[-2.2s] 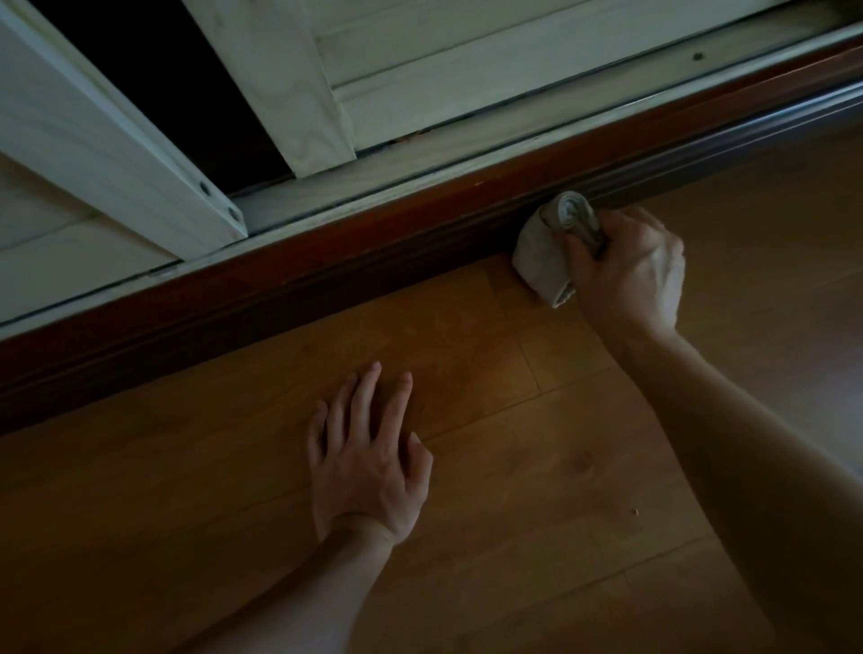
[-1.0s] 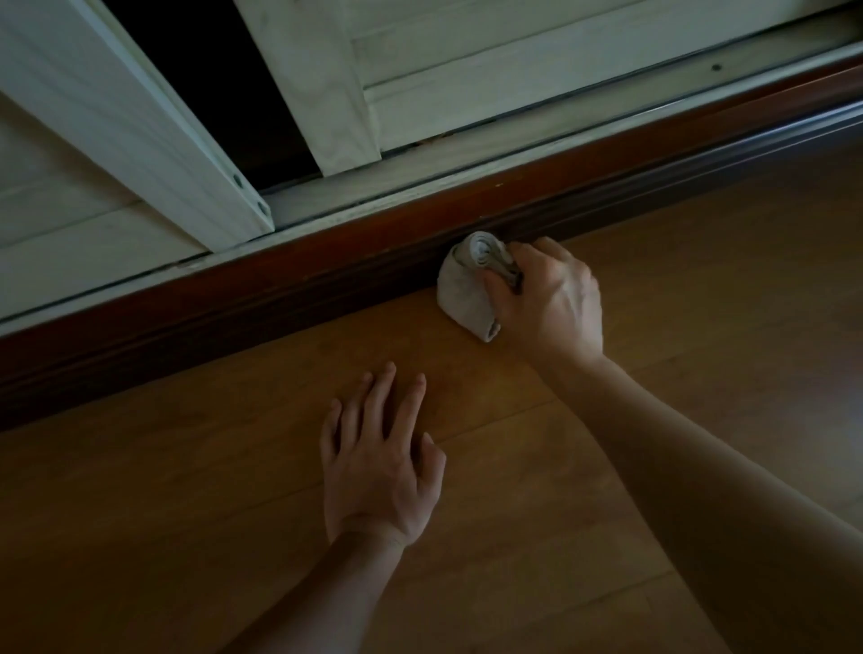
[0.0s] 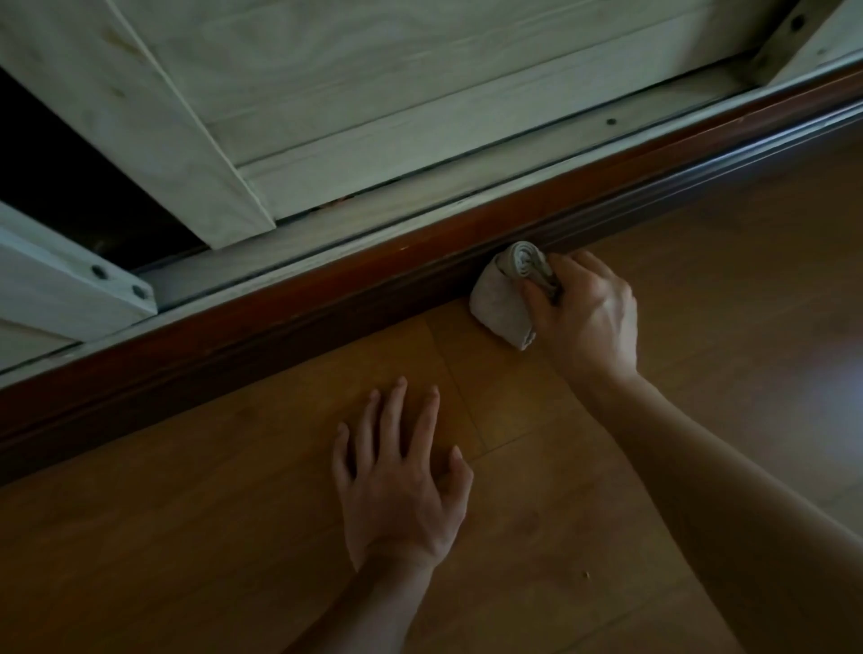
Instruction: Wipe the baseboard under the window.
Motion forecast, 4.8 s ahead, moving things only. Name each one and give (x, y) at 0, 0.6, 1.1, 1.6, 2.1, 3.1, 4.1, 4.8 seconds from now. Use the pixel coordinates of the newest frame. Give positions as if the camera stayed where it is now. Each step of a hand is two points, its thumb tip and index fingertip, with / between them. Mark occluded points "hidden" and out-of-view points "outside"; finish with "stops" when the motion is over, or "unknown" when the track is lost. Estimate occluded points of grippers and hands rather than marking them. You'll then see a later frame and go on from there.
folded gray cloth: (508, 293) (491, 299) (516, 291) (524, 288) (528, 288) (618, 252) (587, 265) (505, 302)
left hand: (453, 454)/(428, 398) (453, 453)/(428, 394) (452, 453)/(427, 393) (449, 452)/(427, 394) (491, 447)/(458, 377) (587, 393)/(536, 343) (579, 392)/(533, 347) (573, 397)/(511, 364)
right hand: (528, 278)/(540, 272) (508, 285)/(519, 277) (534, 274)/(543, 266) (540, 273)/(551, 270) (543, 275)/(556, 267) (639, 233)/(652, 244) (604, 247)/(617, 253) (519, 282)/(535, 285)

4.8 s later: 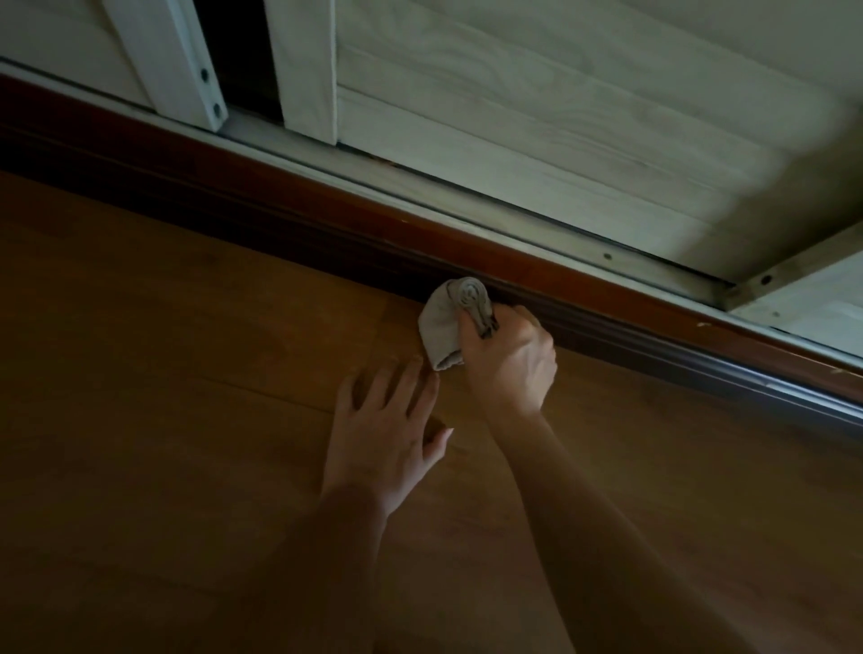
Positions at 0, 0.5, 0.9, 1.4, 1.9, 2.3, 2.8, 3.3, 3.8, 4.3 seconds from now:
folded gray cloth: (450, 321) (522, 343) (552, 352) (570, 357) (628, 375) (615, 371) (615, 371) (628, 375) (683, 392) (679, 392)
left hand: (446, 428)/(423, 374) (462, 428)/(452, 386) (519, 442)/(511, 397) (518, 442)/(509, 400) (528, 442)/(517, 395) (526, 442)/(515, 398) (528, 444)/(515, 403) (536, 443)/(522, 399) (544, 441)/(533, 393) (540, 440)/(531, 392)
right hand: (469, 312)/(481, 327) (538, 337)/(548, 355) (570, 346)/(578, 358) (589, 354)/(596, 367) (649, 375)/(657, 389) (634, 368)/(641, 381) (635, 366)/(640, 374) (648, 372)/(656, 382) (705, 390)/(707, 402) (701, 392)/(703, 404)

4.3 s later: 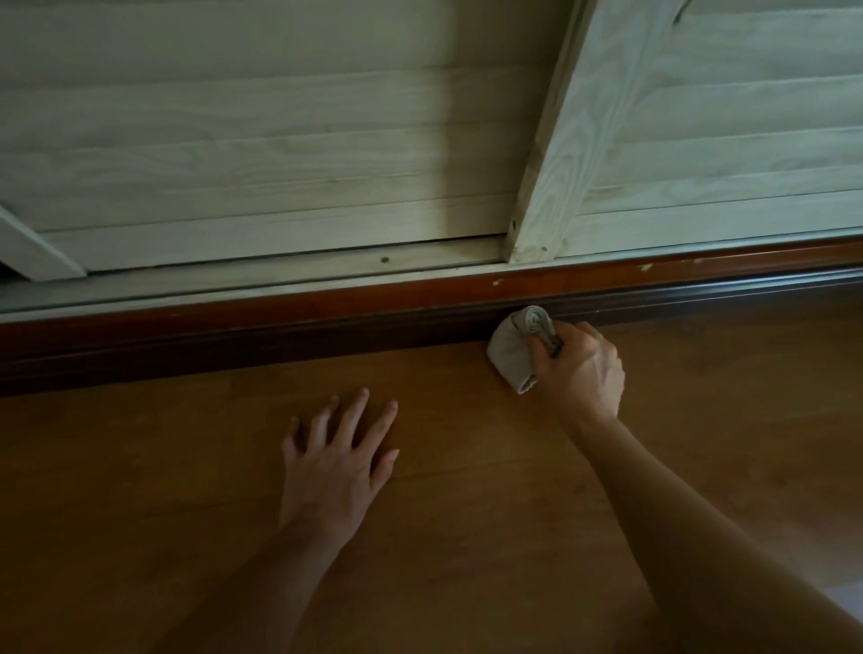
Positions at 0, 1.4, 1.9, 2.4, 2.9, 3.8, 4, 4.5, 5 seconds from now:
folded gray cloth: (519, 347) (556, 342) (536, 343) (589, 335) (645, 329) (660, 330) (644, 332) (572, 340) (540, 343)
left hand: (395, 451)/(388, 405) (537, 439)/(508, 384) (541, 443)/(515, 384) (552, 441)/(524, 383) (601, 426)/(576, 368) (591, 422)/(570, 364) (576, 429)/(554, 368) (566, 430)/(537, 375) (557, 432)/(529, 385)
right hand: (535, 339)/(545, 348) (574, 334)/(587, 344) (546, 331)/(556, 334) (605, 327)/(614, 329) (667, 317)/(673, 324) (683, 323)/(694, 339) (664, 323)/(672, 330) (589, 330)/(599, 336) (554, 332)/(562, 332)

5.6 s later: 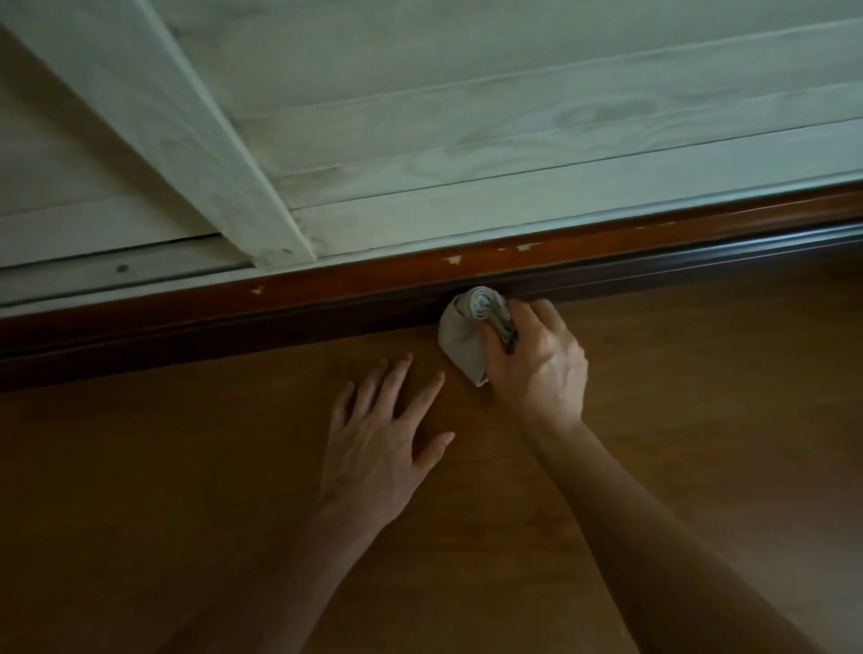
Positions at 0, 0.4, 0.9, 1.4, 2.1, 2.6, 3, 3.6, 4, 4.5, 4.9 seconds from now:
folded gray cloth: (469, 332) (510, 326) (536, 322) (542, 321) (645, 303) (618, 307) (679, 297) (724, 292) (722, 290) (633, 306) (530, 322)
left hand: (450, 432)/(437, 370) (478, 421)/(464, 360) (504, 414)/(486, 358) (506, 414)/(490, 357) (537, 412)/(523, 353) (545, 410)/(523, 356) (541, 408)/(523, 355) (534, 413)/(524, 354) (535, 413)/(525, 354) (536, 411)/(513, 358) (513, 413)/(493, 373)
right hand: (488, 323)/(506, 312) (531, 316)/(549, 307) (554, 314)/(574, 303) (564, 314)/(584, 301) (678, 300)/(698, 289) (642, 300)/(657, 290) (714, 288)/(723, 282) (757, 281)/(766, 277) (759, 281)/(765, 278) (657, 295)/(673, 288) (545, 311)/(558, 301)

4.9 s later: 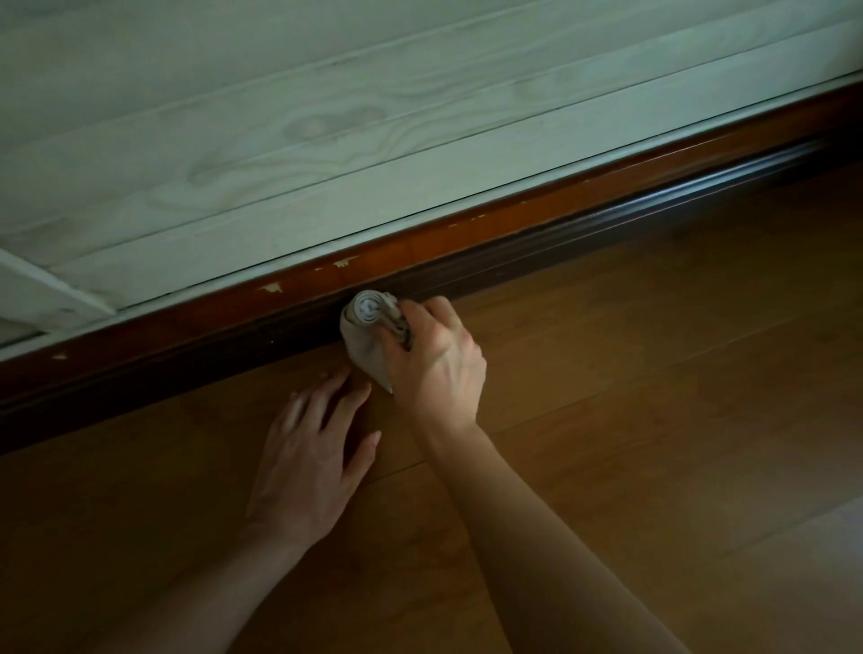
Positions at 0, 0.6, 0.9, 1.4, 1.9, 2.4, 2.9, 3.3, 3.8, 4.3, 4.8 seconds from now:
folded gray cloth: (369, 336) (570, 268) (572, 266) (576, 265) (611, 252) (648, 238) (676, 229) (697, 221) (681, 226) (646, 238) (681, 229)
left hand: (376, 431)/(362, 393) (455, 400)/(444, 349) (491, 411)/(480, 344) (494, 411)/(483, 344) (494, 411)/(483, 343) (537, 379)/(524, 327) (564, 380)/(562, 311) (562, 396)/(570, 314) (552, 402)/(574, 316) (568, 390)/(575, 314) (650, 355)/(668, 317)
right hand: (378, 323)/(398, 310) (597, 258)/(616, 246) (598, 254)/(614, 240) (600, 254)/(615, 241) (639, 240)/(648, 228) (677, 230)/(688, 220) (708, 219)/(715, 211) (730, 211)/(734, 211) (717, 215)/(722, 216) (669, 227)/(677, 224) (704, 221)/(719, 209)

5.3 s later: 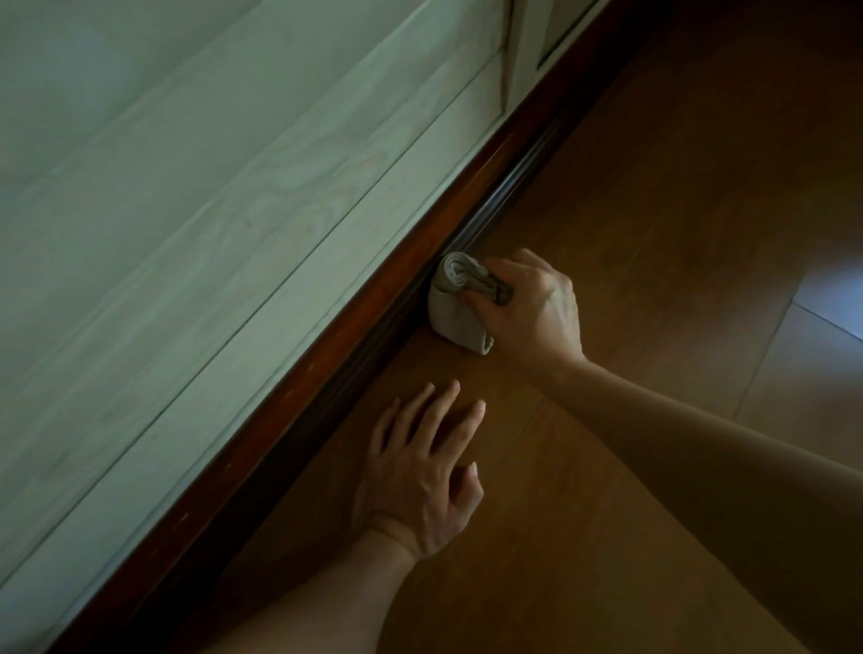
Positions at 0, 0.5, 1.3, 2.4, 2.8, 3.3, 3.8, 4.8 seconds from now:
folded gray cloth: (458, 302) (448, 316) (502, 249) (506, 242) (516, 235) (491, 270) (441, 333) (523, 225)
left hand: (471, 469)/(475, 406) (473, 472)/(477, 409) (468, 459)/(468, 394) (464, 457)/(465, 390) (468, 453)/(468, 390) (534, 397)/(480, 367) (544, 430)/(488, 407) (581, 328)/(538, 300)
right hand: (472, 288)/(480, 266) (462, 299)/(469, 278) (513, 233)/(526, 218) (518, 227)/(523, 223) (529, 216)/(534, 214) (497, 253)/(507, 253) (446, 318)/(458, 314) (534, 205)/(539, 204)

